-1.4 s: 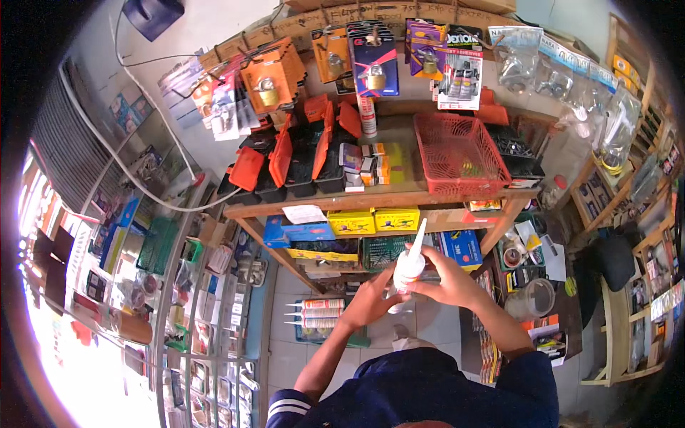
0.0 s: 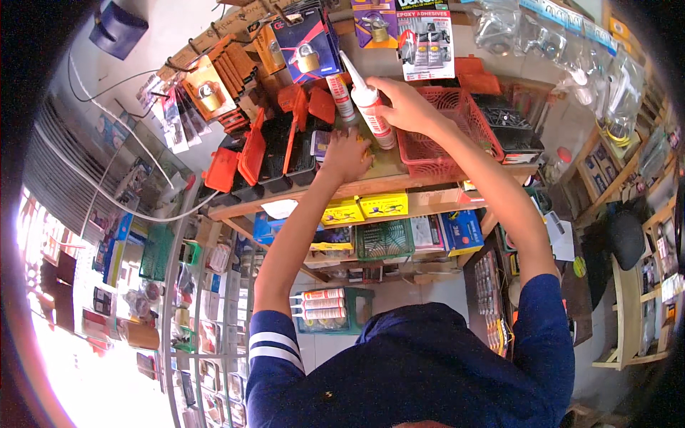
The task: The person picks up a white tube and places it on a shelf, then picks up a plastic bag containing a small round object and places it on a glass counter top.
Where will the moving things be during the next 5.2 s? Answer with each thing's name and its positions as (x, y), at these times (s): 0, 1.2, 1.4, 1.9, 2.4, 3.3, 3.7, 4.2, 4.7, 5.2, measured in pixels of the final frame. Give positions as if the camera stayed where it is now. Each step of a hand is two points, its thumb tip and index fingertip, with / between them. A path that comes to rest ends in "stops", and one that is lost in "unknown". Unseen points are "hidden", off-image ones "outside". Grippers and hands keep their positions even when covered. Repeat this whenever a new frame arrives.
white sealant tube with red label: (371, 111) hidden hidden hidden (353, 87) (342, 98) (349, 95) hidden hidden hidden
left hand: (371, 159)/(364, 143) (370, 159)/(360, 143) (385, 139)/(367, 122) (374, 121)/(354, 110) (343, 78)/(333, 61) (330, 84)/(323, 67) (341, 83)/(332, 65) (343, 90)/(330, 67) (350, 281)/(341, 271) outside
right hand: (371, 108)/(369, 81) (325, 83)/(324, 63) (332, 79)/(330, 59) (325, 76)/(328, 61) (350, 53)/(349, 38) (334, 64)/(336, 48) (339, 62)/(343, 49) (346, 70)/(353, 60) (332, 146)/(330, 129) (363, 312)/(364, 308)

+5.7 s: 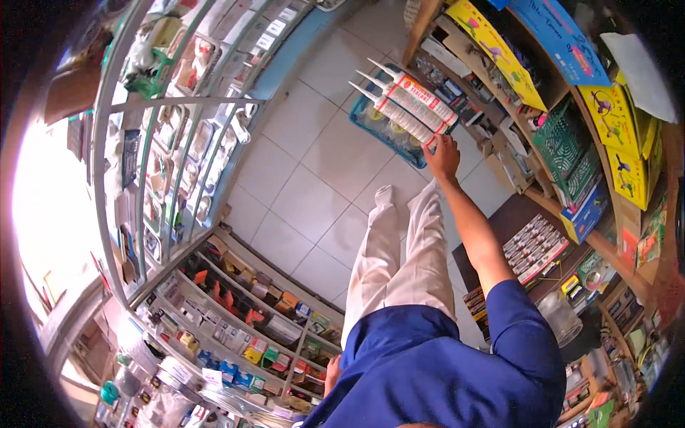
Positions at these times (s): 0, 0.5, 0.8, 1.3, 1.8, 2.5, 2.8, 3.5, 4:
white sealant tube with red label: (404, 120) (402, 122) (399, 124) (390, 139) (368, 199) (412, 335) (445, 340) (600, 336) hidden
left hand: (344, 358)/(341, 351) (345, 335)/(343, 332) (352, 273)/(351, 271) (389, 136)/(395, 137) (347, 165)/(358, 152) (433, 332)/(422, 294) (464, 351)/(463, 295) (567, 328)/(607, 293) unknown
right hand: (425, 145)/(437, 134) (424, 147)/(433, 137) (420, 153)/(430, 142) (411, 172)/(412, 171) (411, 233)/(390, 241) (415, 375)/(420, 335) (451, 369)/(467, 342) (590, 389)/(624, 369) unknown

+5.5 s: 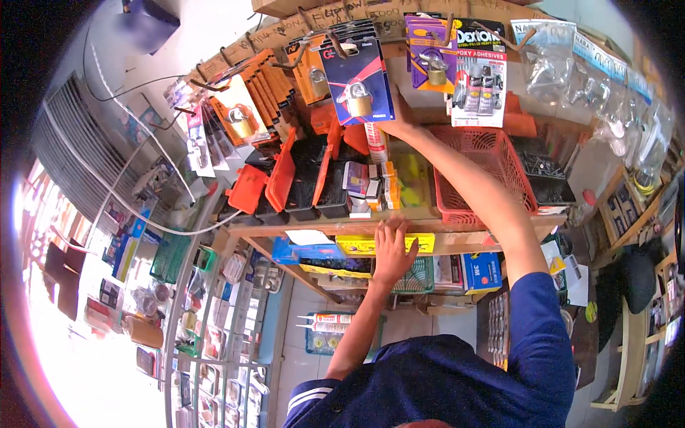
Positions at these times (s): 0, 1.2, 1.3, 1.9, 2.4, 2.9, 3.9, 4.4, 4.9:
white sealant tube with red label: (330, 327) (330, 327) (330, 327) (330, 327) (330, 327) (328, 331) (310, 372) (315, 375) (382, 348)
left hand: (414, 240)/(405, 220) (413, 241)/(403, 219) (418, 242)/(408, 219) (360, 383)/(357, 378) outside outside (340, 420)/(346, 416) (333, 383)/(328, 365) (395, 366)/(392, 339)
right hand: (362, 112)/(366, 89) (368, 131)/(374, 107) (372, 139)/(372, 122) (298, 316)/(287, 314) (354, 329)/(351, 319) (353, 338)/(349, 325) (339, 381)/(344, 386) (342, 387)/(331, 362) (395, 351)/(415, 294)

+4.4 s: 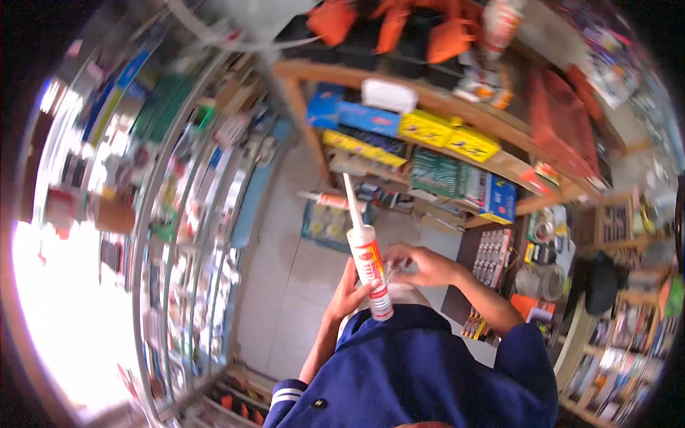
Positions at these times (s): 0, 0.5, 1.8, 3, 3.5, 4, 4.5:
white sealant tube with red label: (369, 267) (506, 244) (562, 76) (515, 42) (509, 38) (497, 41) (496, 37)
left hand: (379, 280)/(370, 255) (471, 268)/(468, 236) (516, 95)/(521, 71) (498, 34)/(509, 10) (504, 38)/(518, 11) (497, 39)/(505, 14) (497, 41)/(509, 14)
right hand: (394, 286)/(381, 253) (494, 250)/(528, 196) (546, 75)/(557, 48) (515, 23)/(525, 6) (514, 17)/(522, 0) (510, 13)/outside (510, 18)/(513, 9)

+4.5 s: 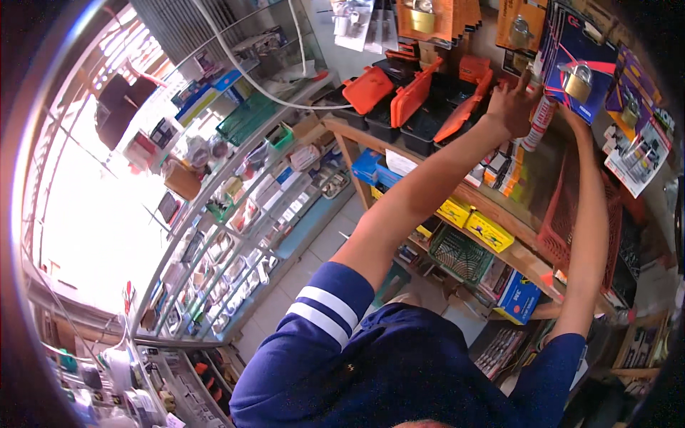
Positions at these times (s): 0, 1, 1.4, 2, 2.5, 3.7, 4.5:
white sealant tube with red label: (375, 253) (375, 253) (375, 253) (375, 253) (378, 249) (338, 300) (359, 315)
left hand: (533, 123)/(547, 92) (546, 147)/(568, 111) (509, 162)/(534, 118) (332, 326)/(330, 319) outside (341, 309)/(346, 306) (358, 339)/(374, 323)
right hand: (560, 98)/(564, 88) (567, 132)/(576, 98) (526, 144)/(540, 108) (399, 293)/(404, 283) (390, 268)/(396, 252) (345, 327)/(356, 314) (381, 290)/(381, 279)

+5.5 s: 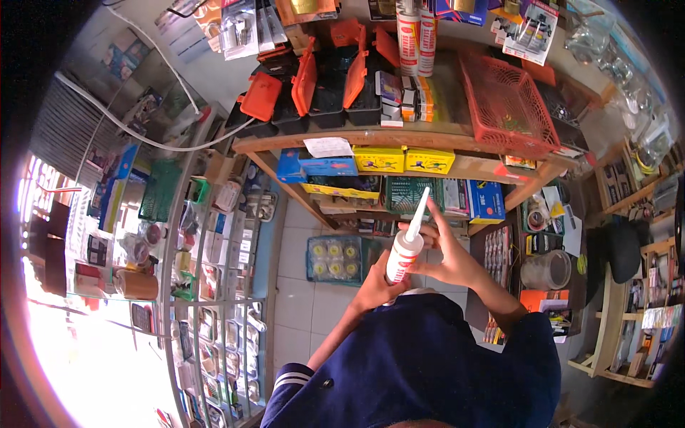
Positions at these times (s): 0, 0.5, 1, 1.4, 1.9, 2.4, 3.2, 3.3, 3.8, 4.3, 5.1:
white sealant tube with red label: (404, 256) (465, 208) (496, 84) (455, 56) (437, 55) (428, 56) (434, 54) (435, 55) (430, 53) (429, 50) (435, 53)
left hand: (409, 282)/(404, 258) (420, 234)/(411, 179) (426, 69)/(422, 34) (410, 49)/(407, 18) (407, 51)/(404, 19) (405, 55)/(401, 18) (407, 53)/(405, 15) (409, 54)/(407, 15) (397, 47)/(398, 20) (401, 47)/(400, 21) (420, 68)/(412, 23)
right hand: (412, 270)/(431, 201) (460, 232)/(459, 203) (474, 100)/(472, 69) (442, 59)/(443, 25) (423, 32)/(434, 4) (424, 27)/(427, 2) (419, 30)/(429, 10) (420, 31)/(431, 11) (424, 48)/(438, 19) (419, 71)/(429, 51) (435, 85)/(442, 63)

